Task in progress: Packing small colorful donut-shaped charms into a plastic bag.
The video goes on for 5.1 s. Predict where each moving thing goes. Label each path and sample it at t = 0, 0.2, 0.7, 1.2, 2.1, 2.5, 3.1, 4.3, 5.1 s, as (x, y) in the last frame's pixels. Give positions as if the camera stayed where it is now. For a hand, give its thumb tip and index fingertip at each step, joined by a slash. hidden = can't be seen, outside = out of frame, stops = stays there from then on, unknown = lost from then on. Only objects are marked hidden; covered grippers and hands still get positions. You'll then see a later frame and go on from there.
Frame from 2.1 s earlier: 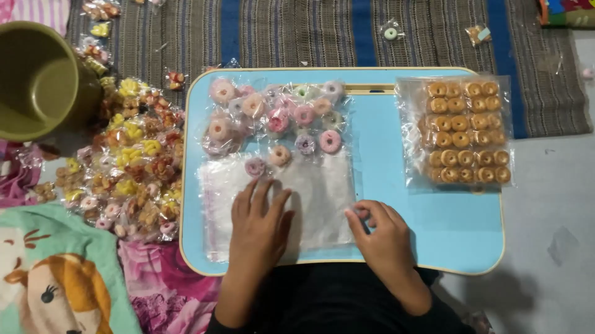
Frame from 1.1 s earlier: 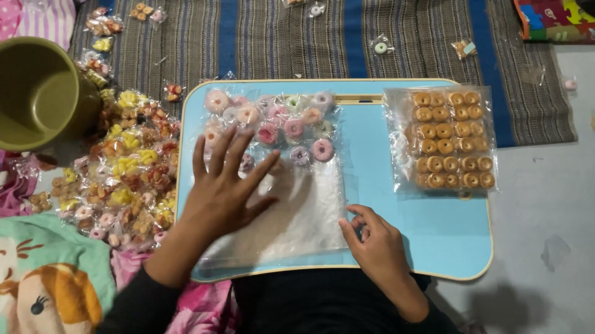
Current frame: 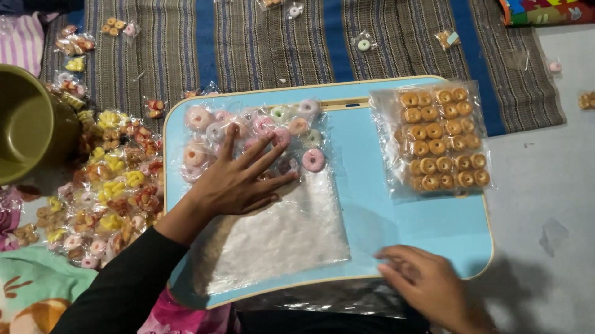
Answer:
clear plastic bag: (311, 262) (364, 254) (407, 232) (354, 231) (280, 248) (239, 153) (275, 205) (258, 228) (261, 236)
left hand: (280, 201)/(299, 173) (281, 207)/(299, 174) (319, 210)/(297, 165) (294, 220)/(290, 211) (273, 270)/(208, 219) (258, 254)/(234, 225) (315, 281)/(308, 268) (305, 275)/(308, 273) (285, 251)/(280, 252)
right hand: (381, 268)/(376, 258) (440, 252)/(432, 254) (510, 247)/(499, 250) (455, 204)/(446, 193) (337, 271)/(337, 218) (361, 293)/(366, 196) (321, 264)/(313, 245) (307, 273)/(284, 259) (325, 265)/(286, 254)

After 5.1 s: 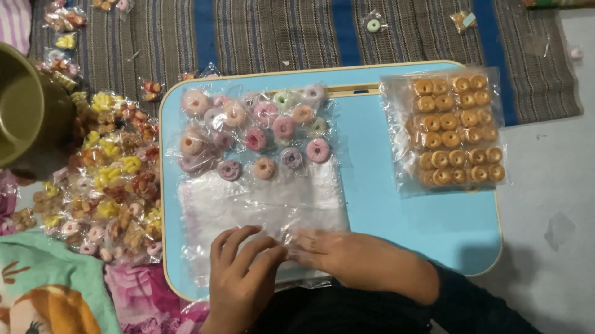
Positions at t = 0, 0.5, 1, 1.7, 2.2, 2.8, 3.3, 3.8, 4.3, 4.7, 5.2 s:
clear plastic bag: (260, 234) (262, 237) (262, 235) (266, 237) (270, 235) stops
pink donut charm: (318, 150) (318, 150) (318, 150) (339, 153) (306, 231) (310, 245) (273, 225) (250, 214) (230, 216) (227, 208) (229, 210)
left hand: (286, 251)/(281, 252) (281, 240)/(281, 243) (278, 242)/(279, 244) (286, 244)/(287, 245) (301, 249)/(302, 253) (256, 236)/(246, 210) (253, 235)/(237, 211) (246, 232)/(221, 211) (245, 231)/(214, 210) (239, 233)/(221, 214) (246, 232)/(233, 211)

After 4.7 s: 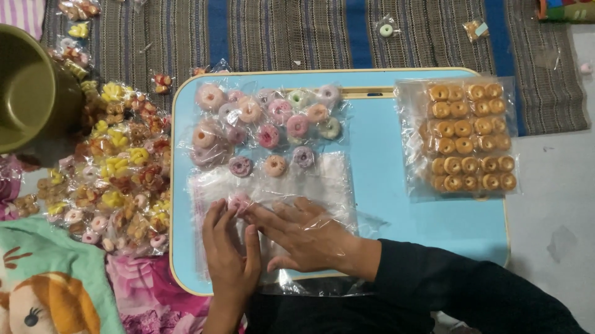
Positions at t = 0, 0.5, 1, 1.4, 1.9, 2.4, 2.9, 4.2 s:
lavender donut charm: (303, 157) (303, 157) (303, 157) (304, 163) (346, 172) (347, 233) (321, 248) hidden
left hand: (250, 229)/(233, 208) (257, 228)/(245, 206) (274, 243)/(272, 230) (337, 269)/(339, 244) (328, 257)/(331, 246) (333, 263)/(335, 257) (260, 231)/(253, 213) (226, 228)/(217, 200)
right hand: (268, 268)/(252, 216) (317, 265)/(295, 231) (346, 184)/(344, 182) (307, 162)/(319, 160) (362, 176)/(371, 173) (364, 252)/(351, 229) (346, 272)/(331, 257) (277, 278)/(255, 244)

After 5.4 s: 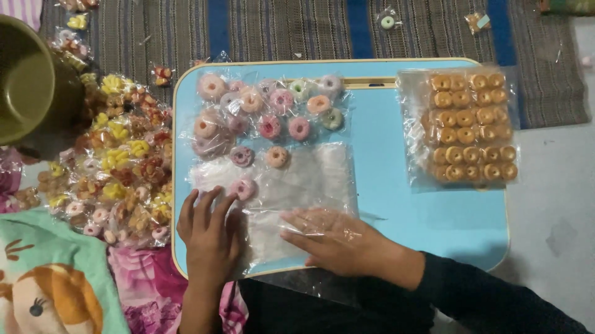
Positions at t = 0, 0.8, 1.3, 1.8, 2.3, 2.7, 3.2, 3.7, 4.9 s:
clear plastic bag: (288, 232) (285, 234) (287, 235) (286, 228) (297, 230) (312, 223) (313, 224) (310, 229) (303, 230)
pink donut charm: (243, 188) (243, 188) (243, 188) (243, 188) (243, 188) (258, 184) (267, 173) (268, 178) (261, 181)
lavender donut charm: hidden (232, 225) (232, 225) (232, 225) (232, 225) (255, 221) (263, 205) (263, 209) (259, 206)
peach donut charm: (277, 157) (271, 155) (313, 183) (373, 222) (345, 235) (334, 232) (321, 228) (271, 243) (248, 235)
left hand: (237, 220)/(234, 197) (333, 265)/(327, 236) (323, 255)/(324, 242) (317, 244)/(320, 236) (335, 248)/(336, 238) (346, 243)/(352, 233) (256, 219)/(256, 196) (249, 218)/(256, 200) (235, 229)/(229, 206)
right hand: (305, 262)/(283, 232) (297, 164)/(274, 155) (284, 168)/(274, 158) (389, 230)/(375, 226) (355, 259)/(341, 250) (346, 239)/(335, 224) (337, 235)/(323, 224) (273, 247)/(285, 258) (281, 257)/(250, 240)

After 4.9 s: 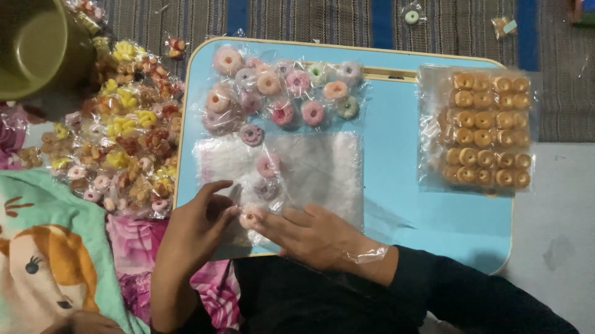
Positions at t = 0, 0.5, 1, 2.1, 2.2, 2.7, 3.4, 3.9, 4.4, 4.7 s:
clear plastic bag: (307, 218) (317, 211) (315, 210) (316, 209) (316, 207) (304, 211) (294, 215) (291, 218) (293, 216) (297, 211)
pink donut charm: (269, 165) (277, 160) (271, 163) (270, 157) (270, 157) (260, 161) (250, 164) (263, 158) stops
lavender donut charm: (265, 189) (282, 186) (280, 187) hidden hidden (252, 188) stops
peach donut charm: (250, 217) (265, 217) (264, 217) hidden hidden hidden hidden (246, 215) stops
mauve donut charm: (251, 135) (251, 135) (251, 135) (251, 135) (251, 135) (251, 135) (251, 135) (269, 133) (296, 131) (390, 176)
left hand: (238, 210)/(234, 186) (246, 211)/(237, 205) (248, 206)/(245, 185) (262, 163)/(255, 132) (265, 160)/(255, 131) (246, 161)/(236, 146) (286, 196)/(265, 167) (357, 248)/(346, 215) (341, 229)/(350, 211) (352, 226)/(356, 211)
right hand: (281, 243)/(252, 222) (316, 244)/(296, 217) (307, 241)/(289, 220) (294, 251)/(276, 218) (293, 250)/(276, 219) (314, 249)/(290, 213) (302, 152)/(298, 155) (257, 137)/(259, 136) (298, 146)/(310, 130) (392, 181)/(400, 167)

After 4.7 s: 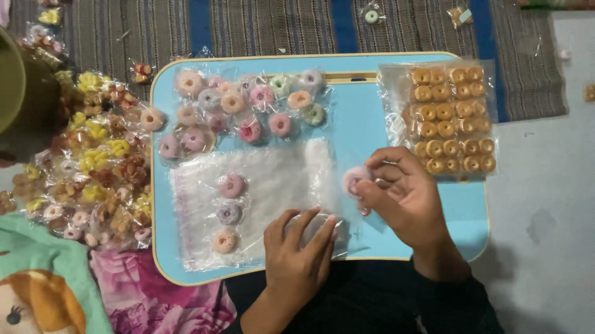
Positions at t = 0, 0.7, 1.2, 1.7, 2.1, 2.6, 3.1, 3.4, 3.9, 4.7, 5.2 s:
clear plastic bag: (276, 225) (282, 220) (287, 221) (285, 219) (283, 217) (283, 216) (282, 221) (289, 228) (294, 230) stops
mauve donut charm: (357, 181) (287, 203) (290, 201) (275, 187) (270, 183) (268, 180) (278, 185) stops
peach donut charm: (152, 119) (152, 119) (152, 119) (152, 119) (152, 119) (152, 119) (152, 119) (137, 118) (134, 120) (357, 186) (359, 175)
left hand: (332, 232)/(332, 217) (335, 238)/(335, 224) (338, 247)/(342, 231) (340, 253)/(342, 239) (242, 196)/(220, 175) (245, 193)/(241, 175) (240, 195)/(231, 173) (149, 121)/(109, 105) (118, 116)/(106, 106) (316, 218)/(308, 195) (328, 235)/(326, 214)
right hand: (362, 185)/(368, 169) (338, 225)/(330, 214) (316, 246)/(291, 220) (297, 215)/(269, 202) (277, 220)/(264, 195) (285, 235)/(273, 207) (322, 250)/(304, 221) (350, 245)/(343, 232) (381, 234)/(373, 225) (362, 169)/(355, 155) (357, 177)/(351, 158)

